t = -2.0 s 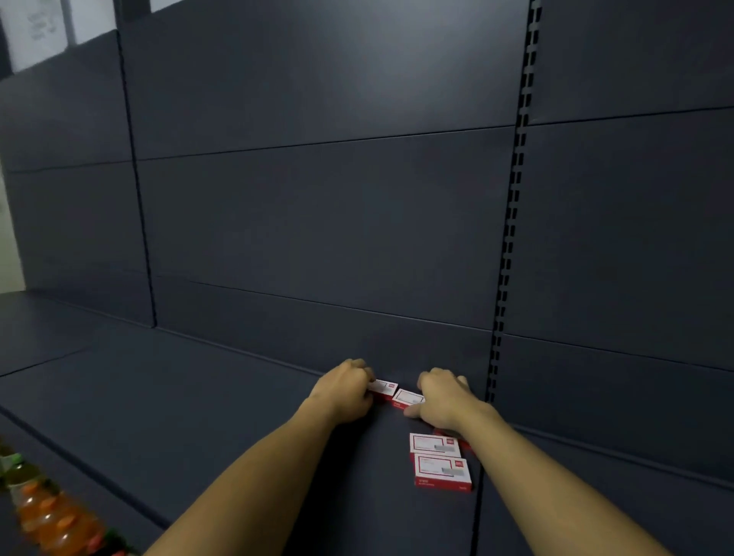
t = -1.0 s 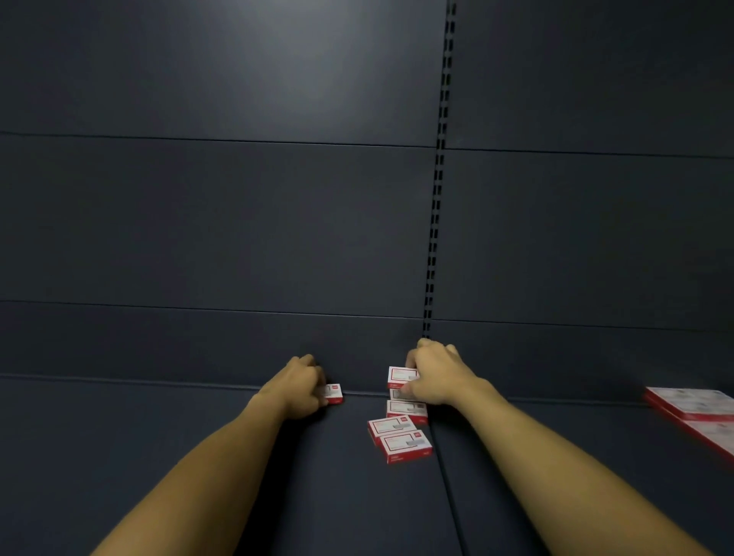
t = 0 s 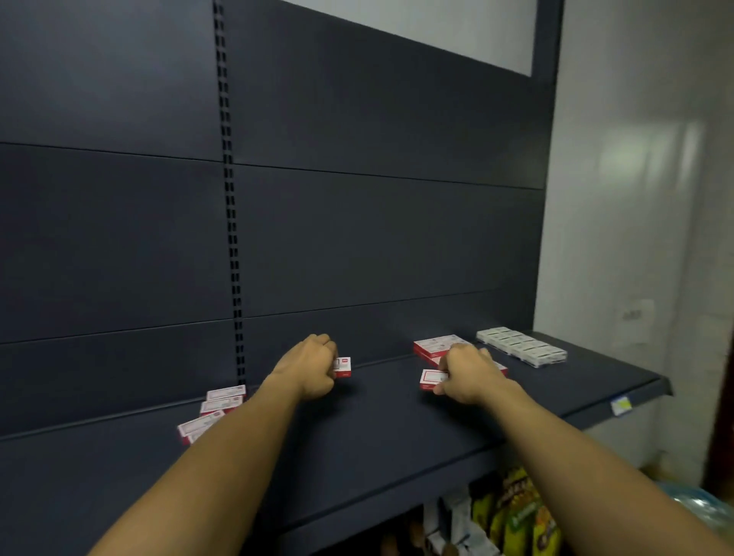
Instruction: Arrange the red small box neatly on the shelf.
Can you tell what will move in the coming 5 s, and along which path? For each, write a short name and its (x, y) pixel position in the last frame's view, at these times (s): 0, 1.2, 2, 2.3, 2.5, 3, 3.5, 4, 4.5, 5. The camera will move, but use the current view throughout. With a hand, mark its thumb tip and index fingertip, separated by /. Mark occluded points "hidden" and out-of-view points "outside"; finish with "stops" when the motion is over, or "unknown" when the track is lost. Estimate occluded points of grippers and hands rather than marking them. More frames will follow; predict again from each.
small red and white box: (341, 367) (473, 363) (455, 346) (458, 347) (460, 349) (458, 352) stops
small red and white box: (434, 379) (550, 385) (482, 347) (470, 348) (468, 348) stops
left hand: (328, 368)/(333, 358) (465, 368)/(460, 350) (453, 345)/(448, 331) (459, 347)/(450, 333) (462, 349)/(454, 335) (463, 352)/(454, 338) (464, 354)/(452, 341) (460, 356)/(455, 346) (459, 352)/(450, 340) (394, 379)/(379, 368)
right hand: (431, 387)/(446, 379) (559, 391)/(562, 378) (489, 346)/(481, 334) (478, 349)/(471, 335) (475, 348)/(468, 335) (472, 354)/(465, 341) (472, 355)/(464, 341) (472, 357)/(467, 346) (471, 353)/(464, 338) (464, 356)/(450, 340)

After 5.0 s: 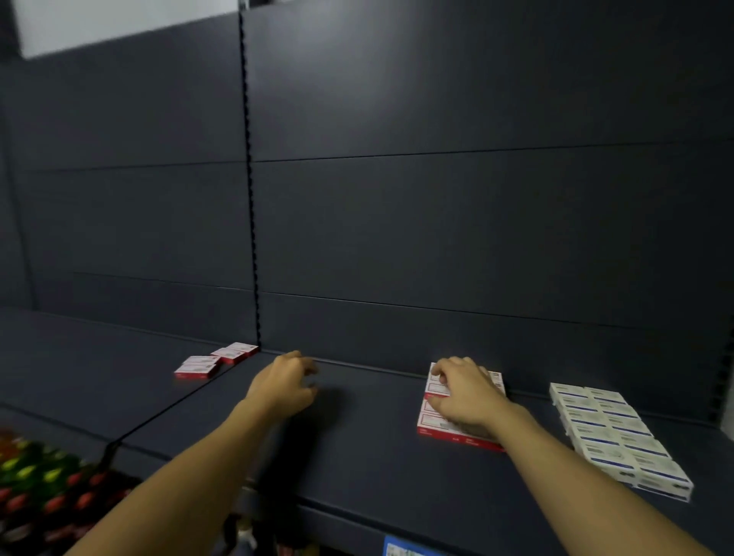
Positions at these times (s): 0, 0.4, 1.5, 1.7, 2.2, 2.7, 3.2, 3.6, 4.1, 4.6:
small red and white box: (201, 361) (201, 361) (201, 361) (201, 361) (201, 361) (201, 361) (204, 365) (204, 357) (227, 343) (267, 372)
small red and white box: (194, 370) (194, 370) (194, 370) (194, 370) (194, 370) (205, 374) (231, 364) (249, 358) (279, 361) (325, 400)
left hand: (316, 384)/(317, 368) (227, 395)/(229, 385) (70, 418)/(91, 396) (82, 408)/(102, 387) (135, 379)/(139, 378) (168, 364)/(182, 346) (193, 367)/(201, 350) (183, 356)/(197, 342) (209, 346)/(223, 330) (246, 377)/(264, 361)
right hand: (427, 394)/(430, 369) (362, 396)/(363, 379) (187, 409)/(202, 379) (177, 399)/(195, 369) (173, 382)/(196, 354) (187, 377)/(199, 353) (212, 368)/(221, 351) (233, 361)/(236, 347) (260, 362)/(271, 349) (310, 405)/(328, 387)

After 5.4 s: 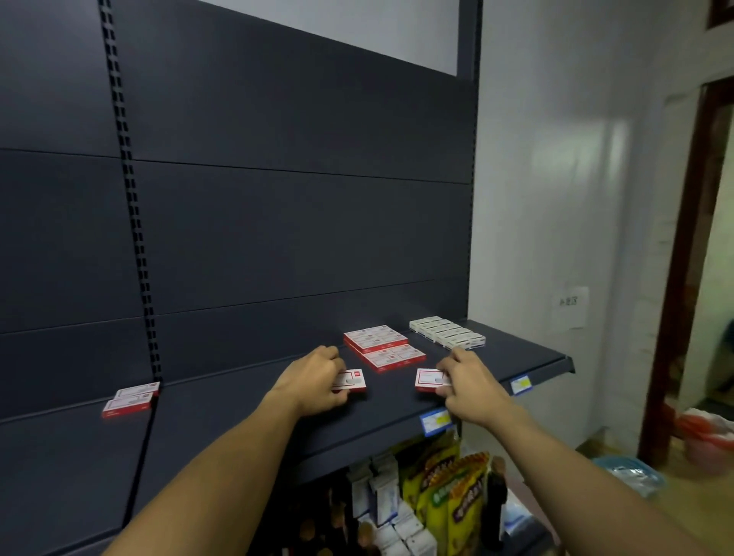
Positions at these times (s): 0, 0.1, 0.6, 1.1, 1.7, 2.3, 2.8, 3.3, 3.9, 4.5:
small red and white box: (350, 381) (364, 382) (405, 376) (394, 359) (385, 349) stops
small red and white box: (431, 379) (445, 382) (480, 377) (452, 350) (422, 339) (408, 341) stops
left hand: (349, 389)/(344, 369) (364, 390)/(359, 370) (408, 383)/(399, 363) (394, 364)/(385, 351) (389, 350)/(379, 344) (389, 351)/(378, 338) (387, 353)/(382, 344) (387, 352)/(382, 343) (384, 347)/(373, 336) (333, 373)/(312, 363)
right hand: (436, 388)/(437, 362) (451, 391)/(449, 363) (485, 384)/(479, 358) (456, 356)/(451, 336) (425, 343)/(418, 332) (412, 345)/(404, 329) (411, 347)/(403, 332) (410, 349)/(404, 338) (410, 343)/(404, 326) (390, 357)/(376, 340)

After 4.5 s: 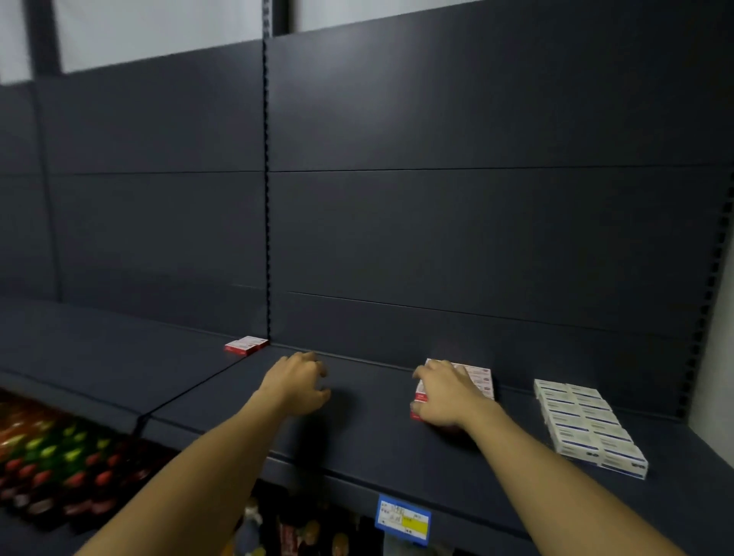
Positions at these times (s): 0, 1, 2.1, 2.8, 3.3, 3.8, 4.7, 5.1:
small red and white box: (241, 346) (241, 346) (238, 348) (235, 353) (225, 342) (230, 337) (245, 343) (271, 357)
small red and white box: (253, 342) (253, 342) (253, 342) (253, 342) (251, 344) (255, 348) (261, 348) (285, 383)
left hand: (330, 387)/(326, 368) (152, 376)/(162, 361) (221, 343)/(224, 339) (220, 348)/(230, 336) (210, 342)/(218, 334) (214, 335)/(222, 326) (221, 342)/(232, 330) (239, 356)/(254, 342)
right hand: (411, 402)/(414, 374) (242, 379)/(256, 357) (255, 339)/(260, 331) (260, 342)/(262, 326) (240, 341)/(254, 326) (242, 346)/(255, 333) (244, 348)/(259, 333) (266, 385)/(285, 369)

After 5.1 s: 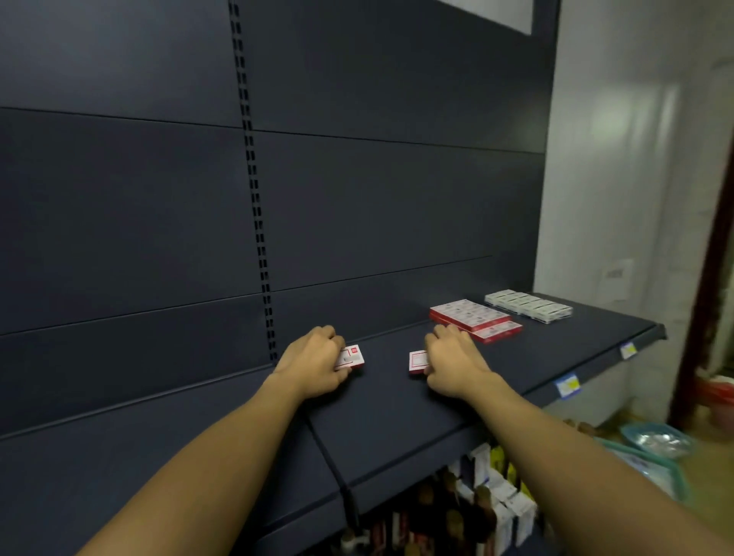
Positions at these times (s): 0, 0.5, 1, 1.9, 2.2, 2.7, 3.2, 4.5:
small red and white box: (350, 358) (412, 348) (480, 347) (504, 329) (491, 313) (477, 306) (485, 324) (485, 329)
small red and white box: (420, 362) (510, 347) (586, 342) (585, 330) (553, 317) (533, 304) (520, 309) (517, 319)
left hand: (352, 365)/(342, 346) (420, 353)/(408, 334) (491, 353)/(478, 335) (518, 334)/(503, 318) (503, 314)/(490, 302) (492, 309)/(478, 294) (501, 326)/(491, 314) (507, 330)/(496, 317)
right hand: (427, 367)/(429, 345) (518, 354)/(520, 326) (596, 351)/(593, 323) (592, 335)/(586, 312) (561, 321)/(555, 303) (537, 307)/(531, 292) (523, 317)/(515, 301) (516, 326)/(506, 313)

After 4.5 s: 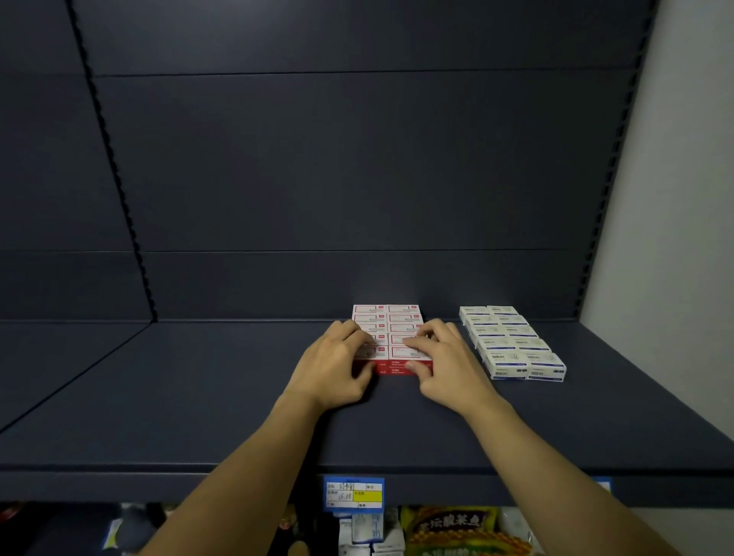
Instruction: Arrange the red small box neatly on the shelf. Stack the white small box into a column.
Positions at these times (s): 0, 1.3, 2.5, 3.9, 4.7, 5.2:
small white and blue box stack: (508, 365) (508, 365) (496, 364) (512, 409) stops
small white and blue box stack: (546, 366) (546, 366) (531, 364) (557, 410) stops
left hand: (372, 365)/(372, 342) (453, 338)/(451, 321) (507, 371)/(505, 357) (536, 420)/(525, 365) (501, 339)/(503, 328) (503, 356)/(508, 349)
right hand: (407, 363)/(405, 339) (562, 350)/(562, 322) (546, 370)/(549, 363) (583, 430)/(573, 380) (558, 350)/(551, 334) (546, 367)/(549, 357)

